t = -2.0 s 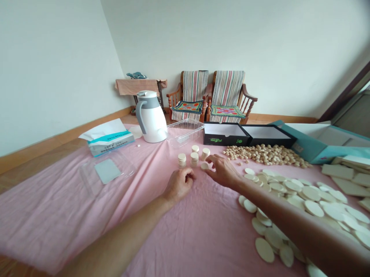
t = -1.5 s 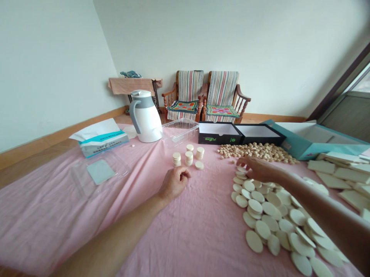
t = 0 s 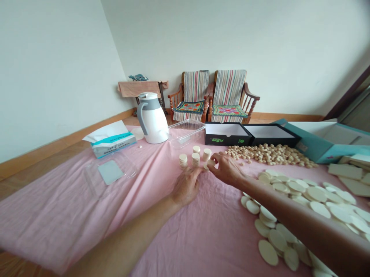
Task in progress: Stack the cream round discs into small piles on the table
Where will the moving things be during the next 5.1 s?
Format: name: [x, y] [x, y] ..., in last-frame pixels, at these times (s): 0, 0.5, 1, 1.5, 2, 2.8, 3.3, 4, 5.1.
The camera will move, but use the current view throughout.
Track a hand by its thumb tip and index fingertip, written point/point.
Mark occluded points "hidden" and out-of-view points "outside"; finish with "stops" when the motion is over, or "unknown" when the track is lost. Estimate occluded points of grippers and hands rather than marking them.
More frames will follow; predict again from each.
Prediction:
cream round disc: hidden hidden [243, 174] [238, 175] [223, 168] [207, 164] [207, 164] hidden hidden
cream round disc: hidden hidden hidden hidden hidden [243, 178] [241, 177] [208, 162] [208, 163]
right hand: [211, 163]/[214, 165] [217, 162]/[218, 160] [267, 178]/[257, 174] [239, 177]/[240, 174] [228, 172]/[219, 165] [236, 166]/[230, 163] [242, 178]/[241, 177] [213, 166]/[205, 163] [245, 181]/[235, 176]

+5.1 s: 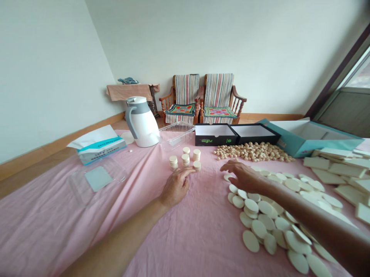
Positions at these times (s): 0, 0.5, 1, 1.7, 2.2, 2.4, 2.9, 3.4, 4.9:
cream round disc: [227, 177] [215, 168] [196, 163] [197, 163] [197, 163] [197, 163] hidden hidden hidden
cream round disc: [234, 188] [234, 188] [234, 188] [234, 188] [227, 182] [223, 179] [197, 161] stops
left hand: [186, 180]/[198, 172] [186, 180]/[198, 171] [187, 180]/[198, 171] [188, 179]/[196, 168] [187, 179]/[193, 166] [187, 180]/[193, 164] [187, 179]/[194, 166] [188, 183]/[193, 160] [185, 177]/[192, 164]
right hand: [231, 178]/[223, 174] [219, 172]/[214, 169] [200, 166]/[195, 161] [237, 191]/[230, 188] [234, 185]/[223, 180] [228, 183]/[221, 180] [196, 163]/[198, 161] [207, 170]/[203, 163] [231, 173]/[225, 168]

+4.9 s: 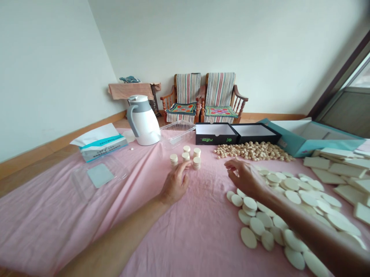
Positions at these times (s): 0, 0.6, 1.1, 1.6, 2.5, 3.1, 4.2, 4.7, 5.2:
cream round disc: [231, 195] [231, 195] [231, 195] [238, 200] [192, 174] [188, 171] hidden hidden hidden
cream round disc: [236, 200] [236, 200] [236, 200] [236, 200] [236, 200] [236, 200] [183, 171] [187, 175] [188, 175]
left hand: [185, 175]/[192, 163] [199, 163]/[203, 158] unknown
right hand: [231, 171]/[225, 167] [249, 177]/[242, 175] [248, 177]/[242, 175] [249, 179]/[242, 175] stops

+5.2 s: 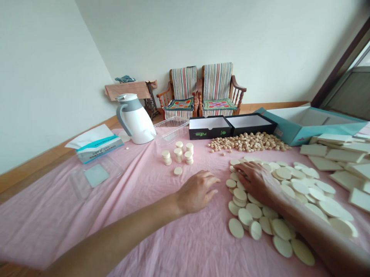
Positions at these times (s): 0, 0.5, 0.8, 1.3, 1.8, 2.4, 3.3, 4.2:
cream round disc: [231, 183] [225, 184] [183, 167] [178, 170] [169, 169] [169, 170] stops
left hand: [218, 191]/[223, 185] [226, 189]/[230, 183] [183, 172]/[190, 164] [179, 173]/[182, 166] [171, 172]/[176, 169] [193, 179]/[195, 172] [223, 179]/[230, 176] [174, 174]/[179, 166]
right hand: [238, 173]/[234, 170] [237, 173]/[233, 170] [237, 173]/[233, 169] [237, 173]/[233, 171] [237, 173]/[233, 170] [246, 166]/[240, 163] [238, 177]/[235, 168] [234, 176]/[229, 168]

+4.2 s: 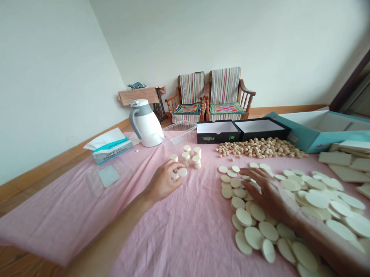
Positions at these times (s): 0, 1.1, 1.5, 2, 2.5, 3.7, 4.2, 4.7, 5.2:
cream round disc: [183, 172] [173, 170] [174, 168] [175, 171] stops
cream round disc: [225, 178] [225, 178] [225, 178] [225, 178] [225, 178] [201, 181] [199, 185] [194, 188] [194, 189]
left hand: [182, 178]/[187, 170] [176, 176]/[177, 171] [175, 175]/[177, 168] [176, 176]/[179, 170] [186, 177]/[188, 169] [197, 190]/[199, 181] [195, 188]/[209, 185] [183, 175]/[188, 176] [194, 190]/[195, 187]

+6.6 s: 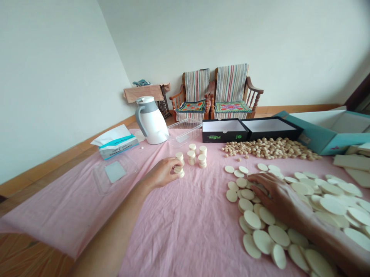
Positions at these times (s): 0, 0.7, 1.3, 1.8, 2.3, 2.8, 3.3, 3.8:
cream round disc: [232, 195] [232, 195] [232, 195] [232, 195] [232, 194] [198, 174] [174, 169] [175, 168]
left hand: [178, 174]/[183, 170] [181, 174]/[185, 169] [173, 176]/[181, 170] [176, 174]/[182, 167] [232, 202]/[240, 191] [199, 180]/[204, 174] [176, 172]/[175, 170] [178, 173]/[176, 168]

